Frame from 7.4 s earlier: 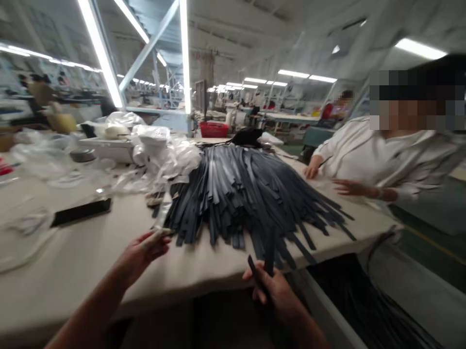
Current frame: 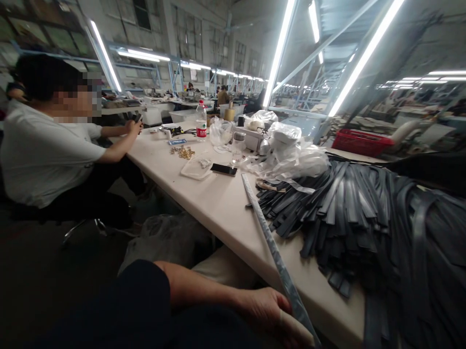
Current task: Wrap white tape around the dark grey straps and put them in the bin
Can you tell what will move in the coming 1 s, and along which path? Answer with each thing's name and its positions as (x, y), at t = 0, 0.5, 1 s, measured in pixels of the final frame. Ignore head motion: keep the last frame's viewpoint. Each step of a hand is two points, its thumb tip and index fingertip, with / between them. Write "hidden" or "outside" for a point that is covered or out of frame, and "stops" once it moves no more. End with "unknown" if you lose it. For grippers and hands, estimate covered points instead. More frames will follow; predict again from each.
dark grey strap: (293, 291) (285, 307) (275, 326)
translucent white plastic strip: (273, 247) (267, 266) outside
left hand: (310, 348)/(309, 342) (258, 217)/(265, 226) (316, 293)/(322, 311)

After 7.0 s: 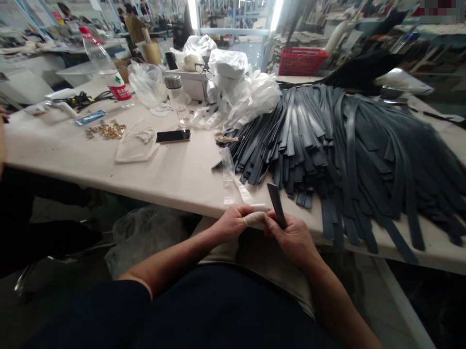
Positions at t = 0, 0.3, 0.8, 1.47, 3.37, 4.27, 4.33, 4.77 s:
dark grey strap: (279, 211) (313, 211) (311, 215) (261, 221) (239, 240) (237, 235) (227, 231) (272, 239)
translucent white plastic strip: (234, 186) (237, 179) (236, 177) (230, 180) (191, 222) (198, 228) (199, 227) (245, 231)
left hand: (268, 215)/(271, 220) (260, 204)/(257, 210) (257, 183)/(255, 188) (254, 187)/(255, 192) (212, 234)/(217, 230) (223, 234)/(224, 236) (228, 236)/(230, 237) (220, 222)/(215, 226)
right hand: (264, 215)/(263, 224) (302, 211)/(277, 214) (302, 221)/(287, 242) (254, 229)/(251, 254) unknown

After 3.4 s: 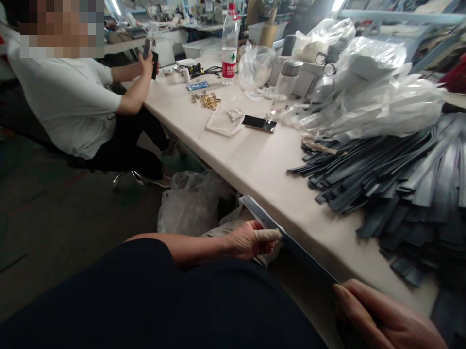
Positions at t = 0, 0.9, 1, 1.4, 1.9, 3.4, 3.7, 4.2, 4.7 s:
dark grey strap: (309, 260) (299, 251) (288, 241) (348, 286) (339, 284) (358, 308) (392, 348) outside hidden
translucent white plastic strip: (258, 211) (259, 220) (260, 219) (310, 253) (314, 262) outside outside outside hidden
left hand: (283, 235)/(278, 233) (291, 242)/(282, 243) (297, 248)/(287, 248) (280, 227)/(272, 227) (288, 236)/(279, 238) (394, 306)/(377, 314) (412, 348)/(384, 346) outside (335, 309)/(330, 299)

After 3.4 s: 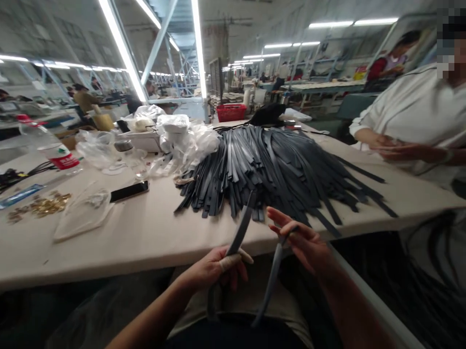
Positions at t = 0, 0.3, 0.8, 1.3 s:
dark grey strap: (237, 276) (258, 279) (291, 274) outside
translucent white plastic strip: (268, 289) (263, 301) (277, 303) outside
left hand: (243, 253)/(252, 262) (261, 268)/(267, 276) (286, 287)/(283, 297) (251, 281)/(253, 274)
right hand: (288, 233)/(283, 235) (288, 223)/(280, 223) (321, 231)/(307, 229) unknown

